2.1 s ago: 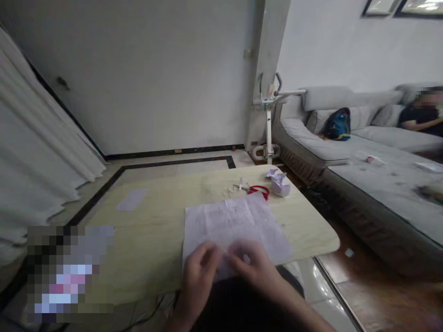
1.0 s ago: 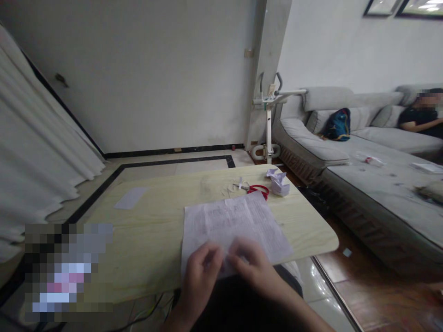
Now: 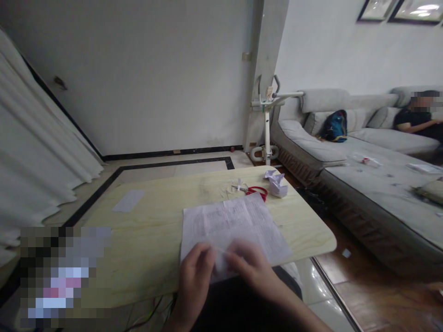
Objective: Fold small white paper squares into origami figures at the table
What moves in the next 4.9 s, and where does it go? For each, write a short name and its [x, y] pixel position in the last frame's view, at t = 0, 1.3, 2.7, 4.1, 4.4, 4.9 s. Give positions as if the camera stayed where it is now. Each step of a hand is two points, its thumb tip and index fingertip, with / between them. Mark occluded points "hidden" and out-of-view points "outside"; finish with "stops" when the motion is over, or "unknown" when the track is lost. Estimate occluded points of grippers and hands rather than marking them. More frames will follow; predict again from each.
small white folded paper square: [220, 261] [226, 270] [227, 266] [227, 266] [227, 267] [232, 274]
left hand: [213, 246]/[214, 260] [220, 258]/[220, 274] [223, 266]/[222, 265] [224, 260]/[219, 276] [224, 262]/[218, 281] [229, 267]/[224, 282]
right hand: [226, 253]/[230, 266] [224, 263]/[241, 278] [228, 257]/[239, 270] [225, 263]/[237, 270] [227, 263]/[240, 272] [231, 256]/[242, 267]

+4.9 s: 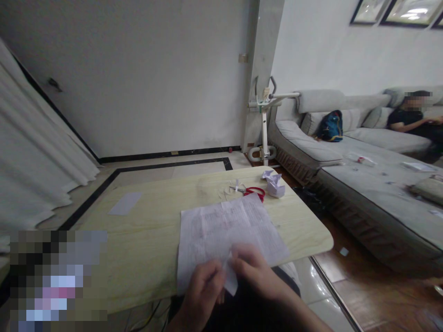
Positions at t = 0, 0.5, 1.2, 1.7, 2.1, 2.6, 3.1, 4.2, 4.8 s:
small white folded paper square: [230, 276] [232, 279] [230, 272] [231, 267] [231, 266] [228, 267] [232, 262] [224, 253] [223, 251]
left hand: [226, 269]/[222, 284] [228, 274]/[225, 289] [224, 274]/[223, 285] [222, 267]/[226, 274] [221, 267]/[226, 275] [218, 263]/[225, 265] [227, 269]/[229, 261] [217, 249]/[218, 242] [222, 253]/[221, 245]
right hand: [228, 258]/[239, 268] [229, 256]/[239, 269] [232, 254]/[235, 259] [231, 252]/[236, 258] [231, 252]/[236, 257] [230, 254]/[235, 258] [237, 250]/[236, 251] [224, 264]/[217, 246] [227, 256]/[223, 250]

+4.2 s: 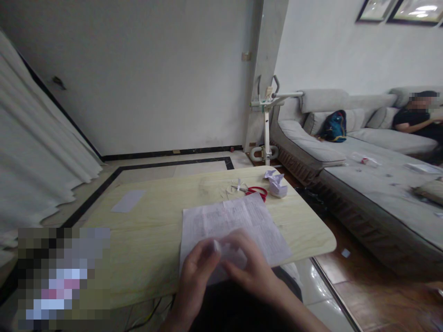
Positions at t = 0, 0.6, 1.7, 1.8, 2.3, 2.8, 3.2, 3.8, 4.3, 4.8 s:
left hand: [219, 249]/[220, 241] [224, 252]/[223, 244] [222, 254]/[223, 257] [222, 255]/[223, 258] [221, 252]/[222, 257] [220, 251]/[219, 254] [222, 254]/[223, 261] [222, 256]/[222, 266] [224, 260]/[224, 271] [225, 254]/[223, 273]
right hand: [225, 263]/[219, 245] [229, 255]/[225, 249] [227, 257]/[227, 257] [227, 260]/[226, 257] [227, 263]/[226, 258] [224, 251]/[234, 255] [226, 255]/[240, 259] [228, 253]/[240, 259] [231, 254]/[241, 261] [229, 252]/[239, 263]

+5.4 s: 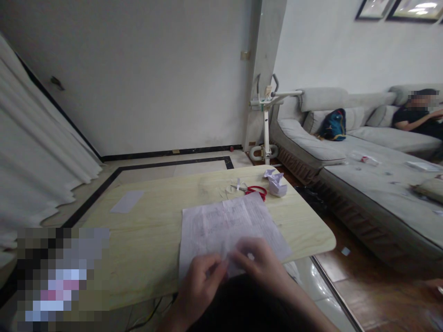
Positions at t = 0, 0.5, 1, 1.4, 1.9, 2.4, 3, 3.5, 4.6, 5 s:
left hand: [224, 262]/[223, 279] [223, 252]/[222, 267] [221, 253]/[219, 272] [220, 251]/[216, 267] [219, 251]/[218, 264] [220, 252]/[222, 264] [219, 264]/[224, 267] [220, 265]/[226, 268] [222, 265]/[223, 272] [223, 261]/[223, 271]
right hand: [230, 252]/[240, 264] [228, 256]/[239, 269] [227, 257]/[238, 270] [229, 259]/[237, 271] [230, 260]/[238, 272] [231, 254]/[239, 268] [240, 258]/[229, 263] [240, 259]/[231, 263] [240, 261]/[238, 269] [236, 258]/[243, 268]

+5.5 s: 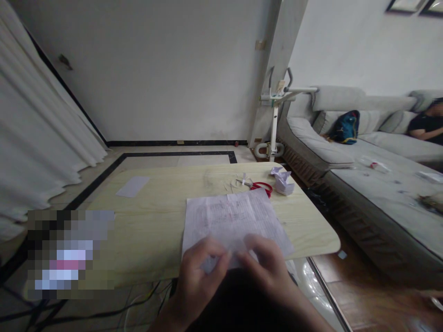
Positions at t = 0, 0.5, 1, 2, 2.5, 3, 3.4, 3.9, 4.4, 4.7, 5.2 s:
small white folded paper square: [234, 255] [235, 264] [236, 266] [234, 274] [234, 273] [234, 277] [234, 279] [236, 262] [235, 263] [233, 262] [232, 247]
left hand: [226, 252]/[225, 264] [223, 258]/[218, 280] [223, 258]/[219, 281] [220, 263]/[223, 273] [218, 262]/[217, 268] [217, 259]/[222, 264] [216, 263]/[221, 263] [226, 261]/[220, 280] [222, 259]/[220, 275] [224, 256]/[221, 276] [225, 242]/[227, 242]
right hand: [241, 251]/[244, 259] [237, 259]/[244, 270] [234, 259]/[244, 268] [230, 270]/[241, 273] [232, 272]/[244, 272] [232, 274]/[242, 273] [231, 278]/[242, 275] [234, 256]/[246, 263] [234, 258]/[246, 266] [232, 260]/[243, 267] [234, 240]/[242, 251]

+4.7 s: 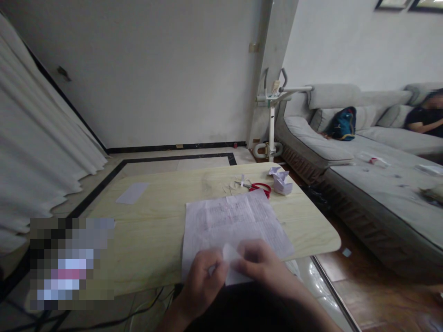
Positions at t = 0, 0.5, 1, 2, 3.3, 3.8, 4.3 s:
small white folded paper square: [233, 265] [231, 250] [232, 251] [232, 248] [231, 257] [234, 261] [237, 258]
left hand: [224, 259]/[222, 280] [224, 245]/[226, 245] [228, 250]/[231, 253] [226, 250]/[224, 242] [226, 263]/[227, 258] [226, 259]/[225, 252] [234, 254]/[231, 263]
right hand: [231, 263]/[242, 269] [233, 242]/[241, 254] [234, 246]/[239, 254] [243, 240]/[246, 245] [235, 248]/[242, 259] [237, 245]/[239, 254] [239, 237]/[243, 246]

